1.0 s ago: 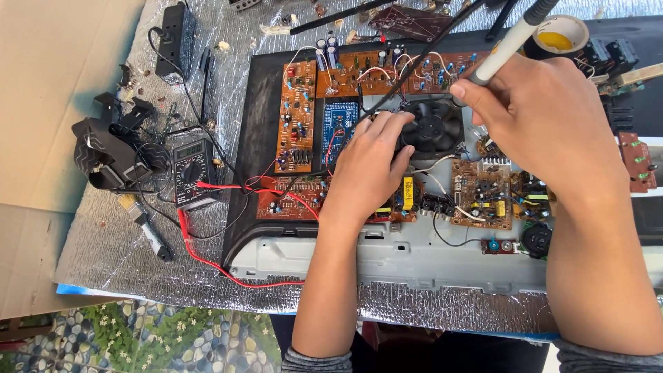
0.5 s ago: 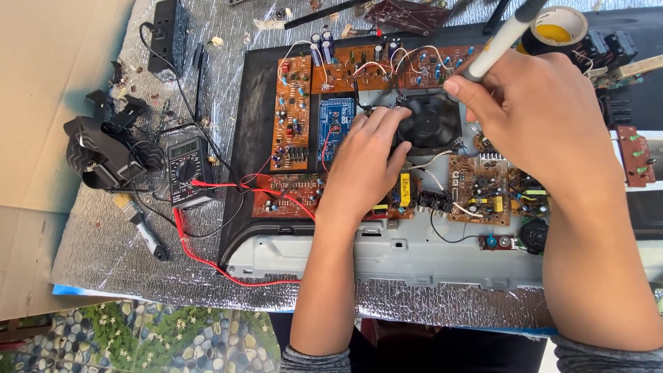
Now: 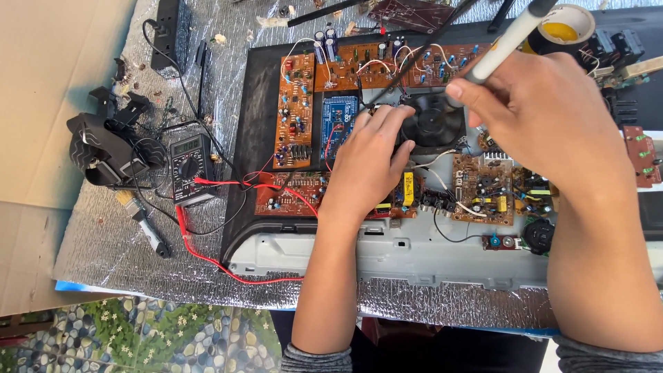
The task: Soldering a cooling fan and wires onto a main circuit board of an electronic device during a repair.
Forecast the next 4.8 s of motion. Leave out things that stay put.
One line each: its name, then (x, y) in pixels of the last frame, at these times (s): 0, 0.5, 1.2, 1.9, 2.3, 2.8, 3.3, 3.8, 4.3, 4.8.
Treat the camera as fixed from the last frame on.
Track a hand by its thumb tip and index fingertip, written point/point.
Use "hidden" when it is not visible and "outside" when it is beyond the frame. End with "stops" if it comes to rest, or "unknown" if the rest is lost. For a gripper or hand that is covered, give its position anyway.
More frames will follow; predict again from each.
right hand: (456, 86)/(479, 114) (455, 86)/(476, 120) (451, 88)/(483, 119) (454, 85)/(474, 99) (456, 84)/(474, 96) (455, 85)/(487, 115) (458, 82)/(484, 97) (458, 86)/(490, 106) (454, 86)/(469, 94) (454, 90)/(476, 101)

